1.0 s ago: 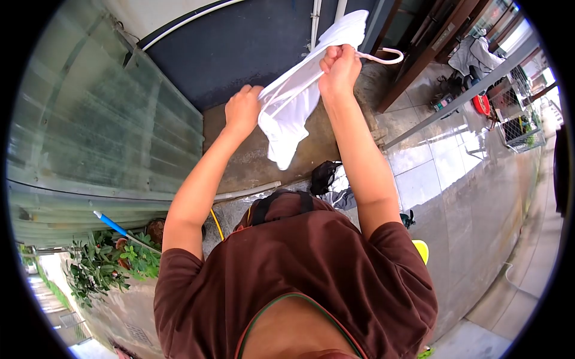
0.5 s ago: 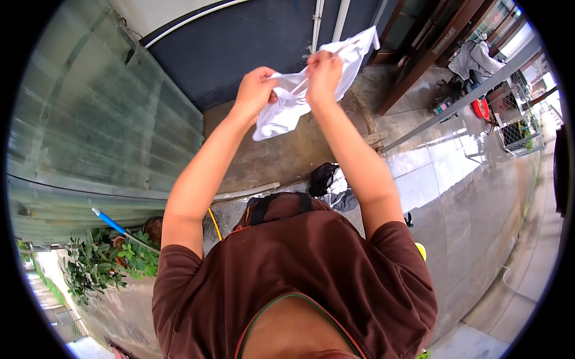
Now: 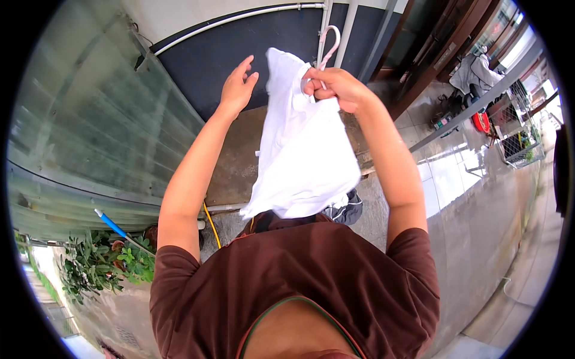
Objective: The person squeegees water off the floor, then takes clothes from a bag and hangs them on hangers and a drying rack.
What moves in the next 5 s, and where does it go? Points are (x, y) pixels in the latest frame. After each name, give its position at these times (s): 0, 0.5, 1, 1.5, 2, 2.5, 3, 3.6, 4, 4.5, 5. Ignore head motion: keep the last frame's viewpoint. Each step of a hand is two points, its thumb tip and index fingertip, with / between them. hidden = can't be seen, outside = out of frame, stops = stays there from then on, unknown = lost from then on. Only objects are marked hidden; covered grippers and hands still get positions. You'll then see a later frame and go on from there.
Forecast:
white T-shirt: (301, 148) (308, 116) (308, 73) (300, 13) outside outside (202, 79) stops
pale pink plastic hanger: (322, 76) (356, 42) outside hidden hidden hidden hidden hidden hidden hidden hidden
white garment: (340, 194) (340, 194) (340, 194) (340, 194) (340, 194) (340, 194) (340, 194) (340, 194) (342, 189) (345, 193) (357, 192)
left hand: (256, 74)/(252, 61) (228, 58)/(222, 45) (223, 22)/(212, 29) outside (199, 41)/(194, 28) unknown
right hand: (311, 72)/(305, 81) (344, 45)/(342, 60) (403, 27)/(399, 10) unknown

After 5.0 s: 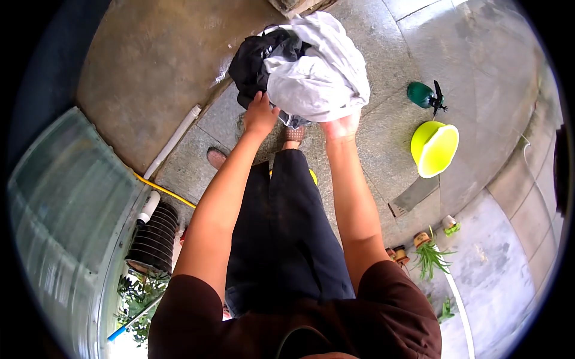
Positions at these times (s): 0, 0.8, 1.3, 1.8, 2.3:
black garment: (253, 65) (245, 128) stops

